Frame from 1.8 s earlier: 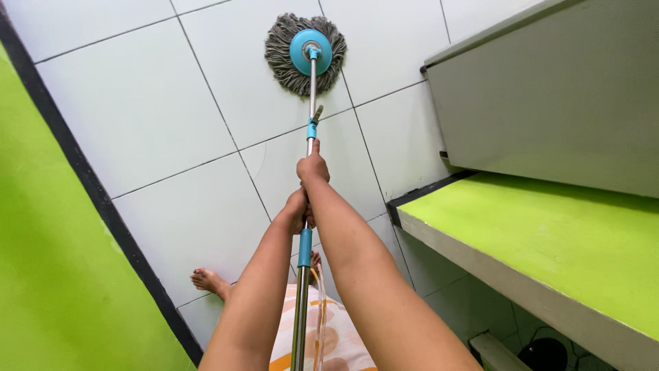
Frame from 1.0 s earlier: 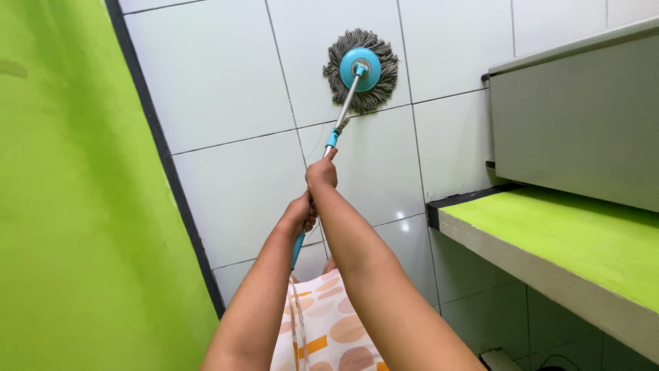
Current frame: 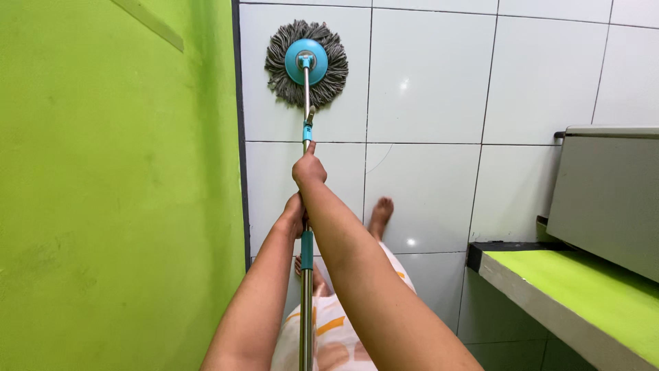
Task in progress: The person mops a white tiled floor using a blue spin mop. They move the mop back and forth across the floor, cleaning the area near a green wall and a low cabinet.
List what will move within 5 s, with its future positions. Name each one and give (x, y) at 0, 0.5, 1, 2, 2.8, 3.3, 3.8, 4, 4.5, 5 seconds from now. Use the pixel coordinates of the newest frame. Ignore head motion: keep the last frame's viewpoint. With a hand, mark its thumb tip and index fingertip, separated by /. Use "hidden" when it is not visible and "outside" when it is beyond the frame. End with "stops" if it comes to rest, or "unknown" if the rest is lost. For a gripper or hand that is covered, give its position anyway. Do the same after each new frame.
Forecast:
blue spin mop with metal handle: (308, 133) (348, 29) outside (293, 104) (284, 32) outside (324, 21) (326, 58) (331, 143) (393, 172)
left hand: (311, 188)/(310, 200) (348, 77)/(349, 89) outside/(356, 8) (294, 157)/(297, 175) (298, 89)/(303, 104) (323, 30)/(327, 33) (336, 87)/(340, 93) (334, 120)/(336, 129) (329, 204)/(330, 218) (398, 229)/(397, 247)
right hand: (304, 163)/(317, 141) (340, 70)/(355, 49) outside (293, 142)/(307, 115) (292, 70)/(299, 45) outside (325, 58)/(335, 37) (325, 94)/(337, 72) (322, 174)/(337, 154) (379, 187)/(390, 178)

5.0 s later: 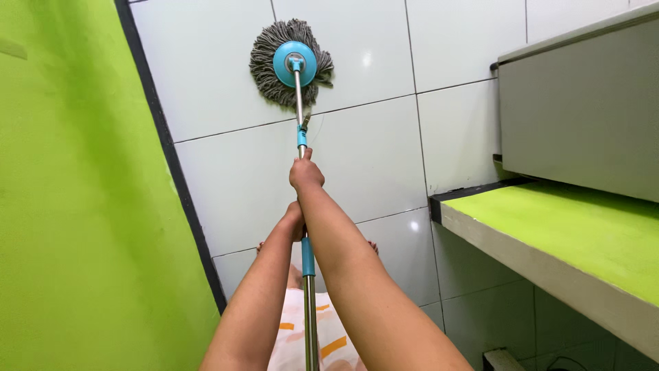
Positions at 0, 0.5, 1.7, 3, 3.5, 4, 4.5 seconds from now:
blue spin mop with metal handle: (302, 137) (423, 165) (334, 170) (284, 187) (402, 186) (461, 209) (407, 215)
left hand: (315, 193)/(316, 211) (410, 207)/(410, 227) (319, 222)/(327, 239) (297, 233)/(305, 248) (395, 233)/(397, 253) (442, 247)/(438, 267) (381, 254)/(379, 275)
right hand: (297, 156)/(310, 145) (407, 179)/(412, 181) (325, 188)/(336, 180) (286, 212)/(293, 197) (387, 207)/(393, 198) (436, 220)/(453, 208) (384, 228)/(403, 213)

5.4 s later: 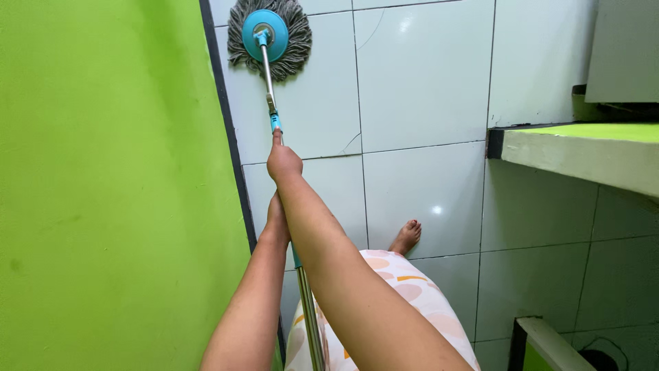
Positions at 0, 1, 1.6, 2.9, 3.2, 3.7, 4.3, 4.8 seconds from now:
blue spin mop with metal handle: (275, 123) (409, 127) (505, 145) (304, 131) (258, 145) (304, 188) (400, 185) (433, 190)
left hand: (287, 179)/(300, 181) (394, 176)/(389, 198) (483, 184)/(478, 201) (280, 187)/(283, 210) (264, 202)/(275, 215) (319, 244)/(324, 261) (391, 236)/(394, 262) (415, 240)/(415, 262)
right hand: (279, 152)/(280, 125) (384, 154)/(404, 131) (466, 162)/(490, 151) (294, 162)/(313, 135) (266, 177)/(269, 145) (310, 216)/(311, 184) (385, 207)/(403, 180) (416, 212)/(437, 188)

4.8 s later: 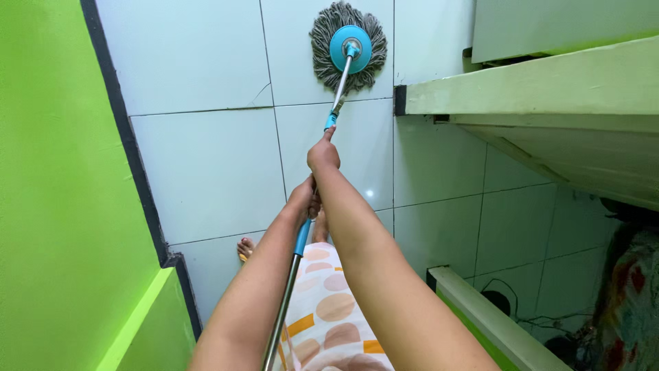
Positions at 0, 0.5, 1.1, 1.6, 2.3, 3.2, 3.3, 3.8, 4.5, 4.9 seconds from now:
blue spin mop with metal handle: (331, 122) (200, 143) (166, 158) (277, 118) (279, 78) (177, 58) (177, 52) (172, 53) (171, 62) (171, 74)
left hand: (314, 171)/(313, 192) (199, 211)/(206, 226) (168, 225)/(171, 244) (264, 172)/(263, 194) (239, 111)/(222, 130) (94, 80)/(90, 86) (91, 60)/(86, 61) (107, 69)/(106, 60) (83, 93)/(77, 67) (92, 97)/(99, 54)
right hand: (319, 150)/(339, 125) (206, 178)/(213, 143) (176, 191)/(184, 156) (266, 147)/(288, 121) (249, 93)/(247, 102) (153, 58)/(148, 72) (148, 46)/(142, 63) (138, 45)/(128, 58) (122, 58)/(106, 77) (139, 63)/(170, 58)

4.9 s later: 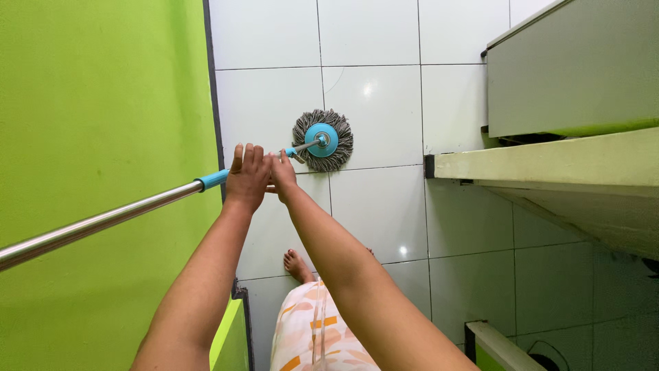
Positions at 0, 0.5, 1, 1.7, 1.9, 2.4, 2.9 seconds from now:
left hand: (255, 175)/(265, 154) (316, 159)/(312, 143) (394, 137)/(392, 91) (455, 133)/(451, 75) (455, 134)/(448, 77) (435, 145)/(418, 96) (415, 168)/(391, 124)
right hand: (272, 154)/(283, 149) (319, 147)/(321, 147) (410, 125)/(414, 110) (471, 129)/(497, 90) (470, 131)/(495, 93) (449, 150)/(456, 123) (423, 177)/(428, 156)

